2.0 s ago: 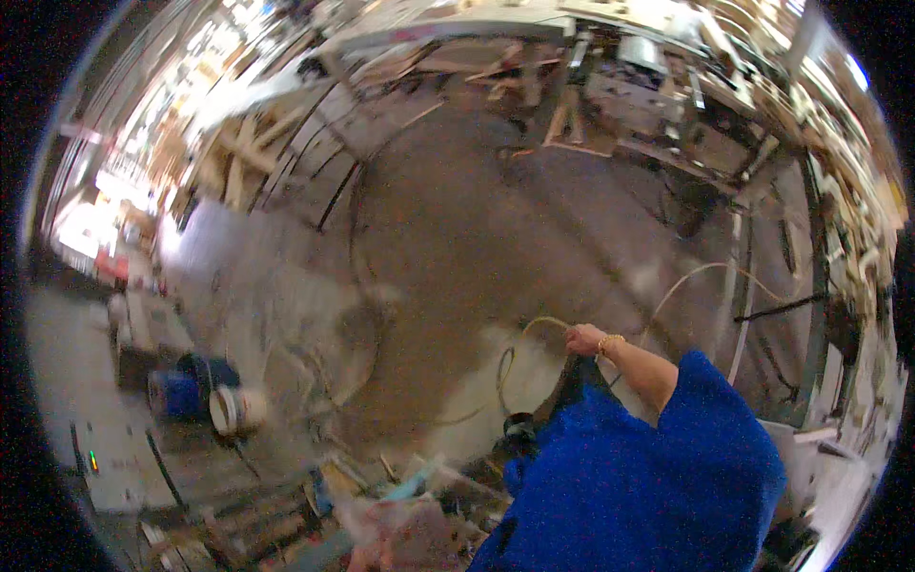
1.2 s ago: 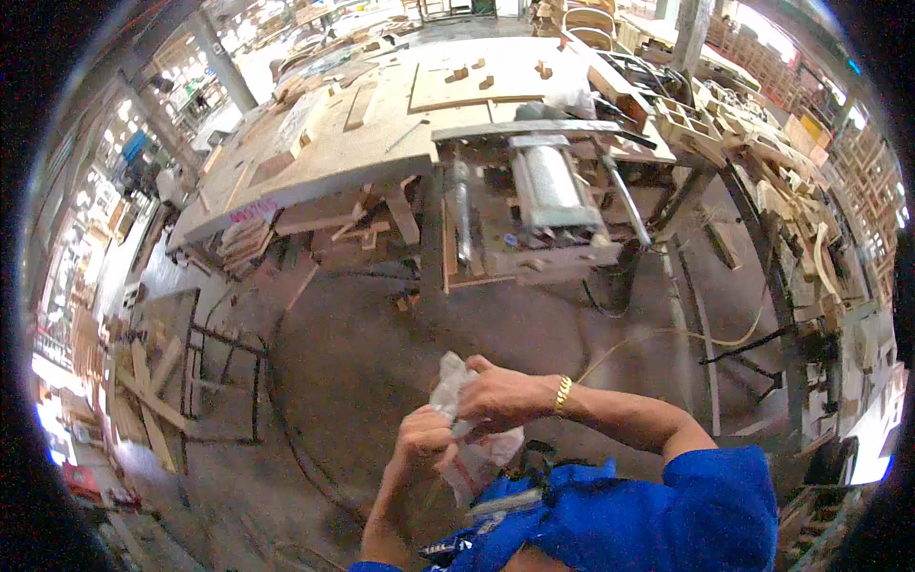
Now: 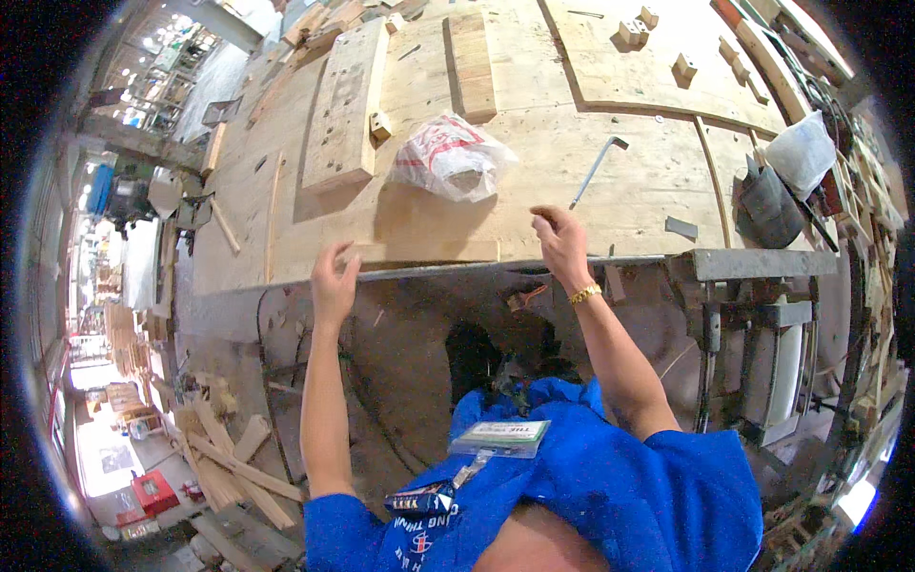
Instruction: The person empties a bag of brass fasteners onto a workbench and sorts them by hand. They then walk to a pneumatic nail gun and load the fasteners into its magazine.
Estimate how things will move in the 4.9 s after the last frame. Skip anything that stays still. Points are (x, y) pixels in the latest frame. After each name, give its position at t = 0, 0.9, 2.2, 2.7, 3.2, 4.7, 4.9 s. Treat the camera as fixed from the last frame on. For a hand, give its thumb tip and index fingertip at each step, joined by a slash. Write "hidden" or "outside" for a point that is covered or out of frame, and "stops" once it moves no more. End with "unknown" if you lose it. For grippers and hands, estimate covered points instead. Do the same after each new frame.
translucent plastic bag with red print: (452, 157) (473, 165) (496, 176) (499, 168) stops
left hand: (356, 257)/(349, 244) (439, 120)/(449, 129) (475, 184)/(476, 176) (472, 192)/(479, 185) (453, 186)/(465, 186) (466, 184)/(475, 182) (466, 193)/(474, 192)
right hand: (536, 218)/(532, 211) (539, 190)/(542, 177) (553, 187)/(542, 176) (522, 163)/(508, 141) (496, 172)/(473, 158) (536, 167)/(527, 167) (526, 177)/(519, 173)

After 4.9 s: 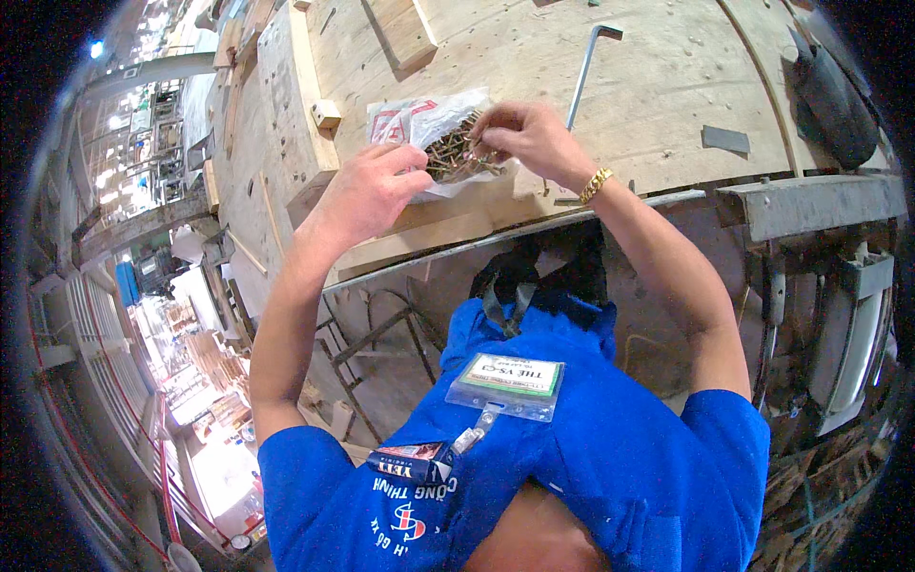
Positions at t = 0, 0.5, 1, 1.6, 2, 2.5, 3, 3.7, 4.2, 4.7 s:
translucent plastic bag with red print: (432, 143) (422, 145) (430, 146) (429, 146) (432, 147) (428, 144) (428, 144) (423, 139) (423, 140) (412, 149)
loose heap of brass screws: hidden (474, 154) (519, 131) (584, 122) stops
left hand: (411, 186)/(419, 182) (422, 218)/(435, 210) (433, 215)/(441, 205) (495, 156)/(500, 145) (495, 152)/(512, 127) (542, 114)/(536, 100) (474, 162)/(487, 138) (471, 156)/(490, 130) (481, 157)/(489, 135) (490, 129)/(481, 120)
right hand: (483, 132)/(478, 126) (483, 163)/(473, 146) (517, 144)/(508, 128) (678, 122)/(660, 87) (681, 146)/(671, 122) (670, 137)/(662, 122) (673, 141)/(666, 123) (669, 141)/(664, 123) (651, 134)/(650, 119) (630, 130)/(634, 123)

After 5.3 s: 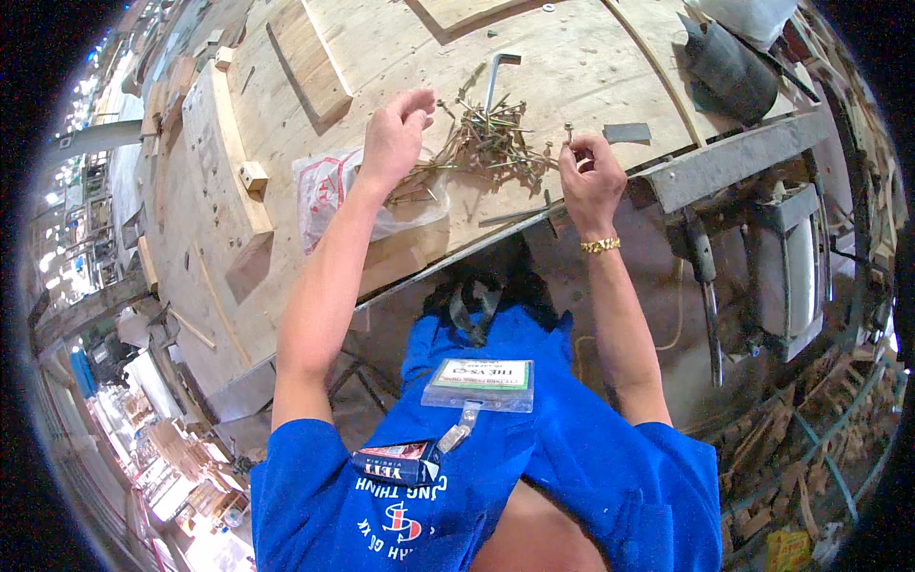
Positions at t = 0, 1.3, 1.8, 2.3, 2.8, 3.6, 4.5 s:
left hand: (426, 110)/(434, 96) (408, 187)/(413, 165) (417, 193)/(415, 180) (435, 156)/(439, 147) (438, 182)/(431, 169) (412, 177)/(421, 158) (438, 155)/(443, 133)
right hand: (565, 147)/(573, 142) (568, 131)/(575, 111) (556, 150)/(557, 140) (554, 151)/(555, 143) (557, 152)/(556, 143) (511, 154)/(507, 144) (536, 152)/(537, 143)

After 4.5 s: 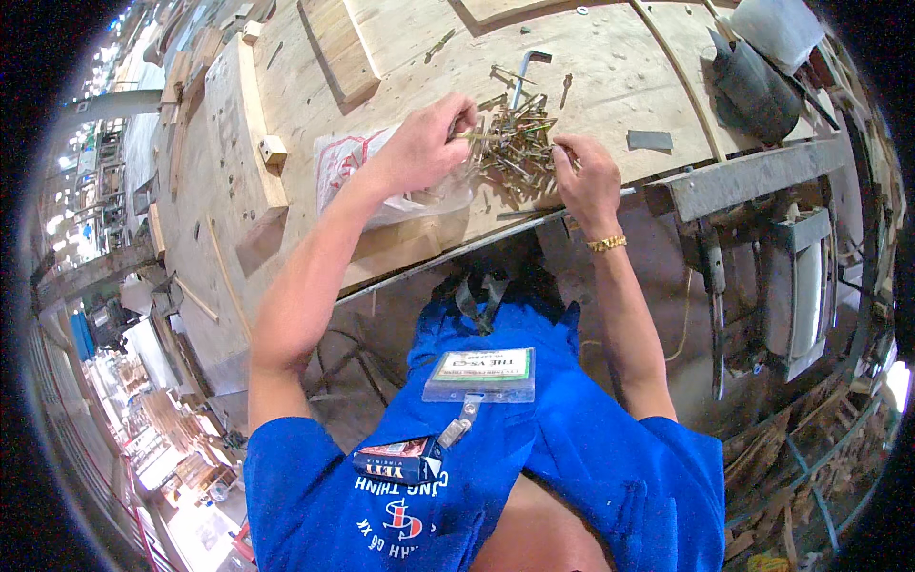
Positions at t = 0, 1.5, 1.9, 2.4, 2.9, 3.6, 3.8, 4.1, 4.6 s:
handful of brass screws: hidden hidden hidden (439, 147) (499, 159) (525, 164) (524, 164) (526, 164) (570, 192)
left hand: (461, 144)/(468, 122) (410, 176)/(419, 152) (416, 169)/(425, 149) (443, 157)/(434, 155) (493, 155)/(502, 162) (493, 182)/(510, 154) (499, 179)/(505, 153) (500, 169)/(506, 151) (473, 180)/(479, 165)
right hand: (558, 149)/(559, 141) (583, 132)/(580, 133) (621, 104)/(625, 98) (578, 132)/(579, 124) (528, 135)/(509, 134) (566, 127)/(525, 123) (569, 128)/(523, 121) (574, 130)/(529, 120) (573, 151)/(554, 143)

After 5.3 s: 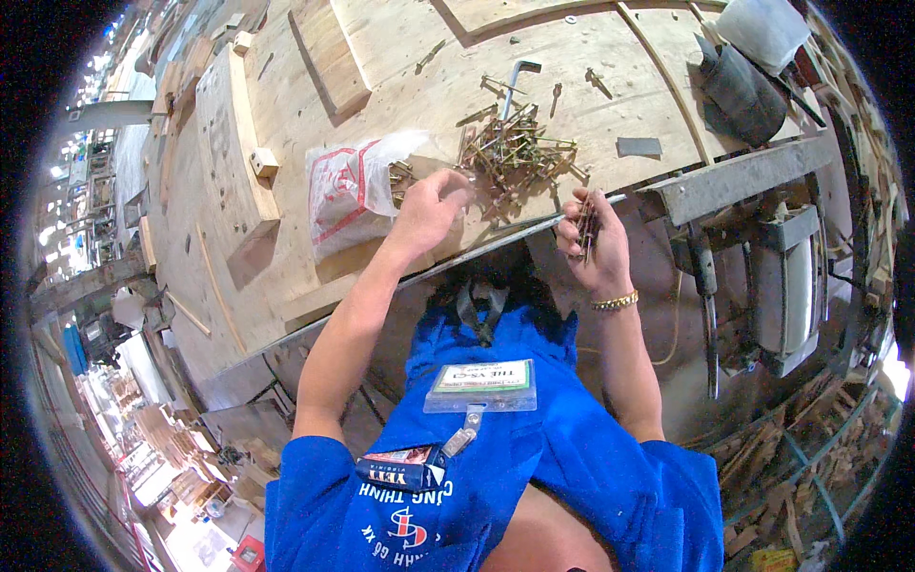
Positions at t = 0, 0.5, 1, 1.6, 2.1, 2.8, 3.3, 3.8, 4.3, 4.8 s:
handful of brass screws: (588, 226) (541, 239) (543, 225) (555, 193) (555, 194) (511, 200) (517, 195) (508, 200) (523, 186) (504, 197)
left hand: (468, 194)/(467, 190) (483, 236)/(469, 235) (393, 182)/(398, 163) (393, 190)/(402, 171) (428, 148)/(430, 141) (473, 132)/(491, 149) (468, 131)/(497, 155) (488, 144)/(507, 177) (480, 150)/(494, 179) (473, 155)/(485, 142)
right hand: (597, 191)/(578, 190) (540, 198)/(526, 211) (533, 181)/(524, 193) (551, 151)/(537, 158) (552, 152)/(538, 160) (495, 171)/(494, 176) (507, 159)/(499, 163) (504, 150)/(497, 167) (522, 142)/(514, 155) (488, 170)/(489, 167)

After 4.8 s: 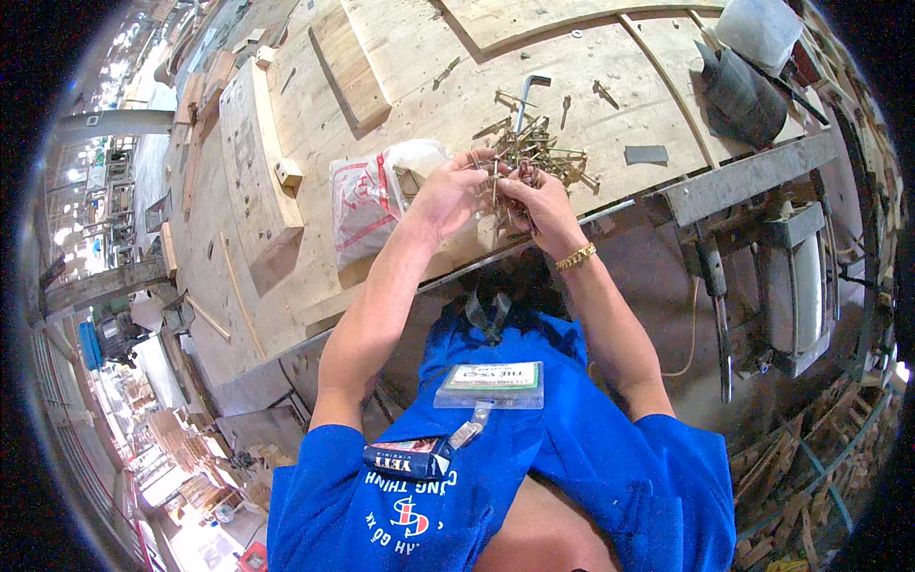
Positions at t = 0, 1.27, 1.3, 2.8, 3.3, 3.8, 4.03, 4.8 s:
translucent plastic bag with red print: (383, 196) (388, 195) (388, 196) (401, 203) stops
handful of brass screws: (516, 204) (516, 201) (514, 202) (509, 194) (513, 187) stops
left hand: (486, 166)/(497, 153) (399, 205)/(404, 189) (398, 209)/(403, 191) (505, 171)/(500, 157) (502, 143)/(503, 147) (475, 118)/(478, 126) (468, 114)/(474, 120) (479, 119)/(488, 124)
right hand: (501, 179)/(501, 177) (504, 173)/(503, 173) (503, 173)/(503, 173) (527, 147)/(495, 152) (534, 150)/(499, 147) (532, 152)/(498, 142) (538, 150)/(498, 138) (542, 150)/(499, 137)

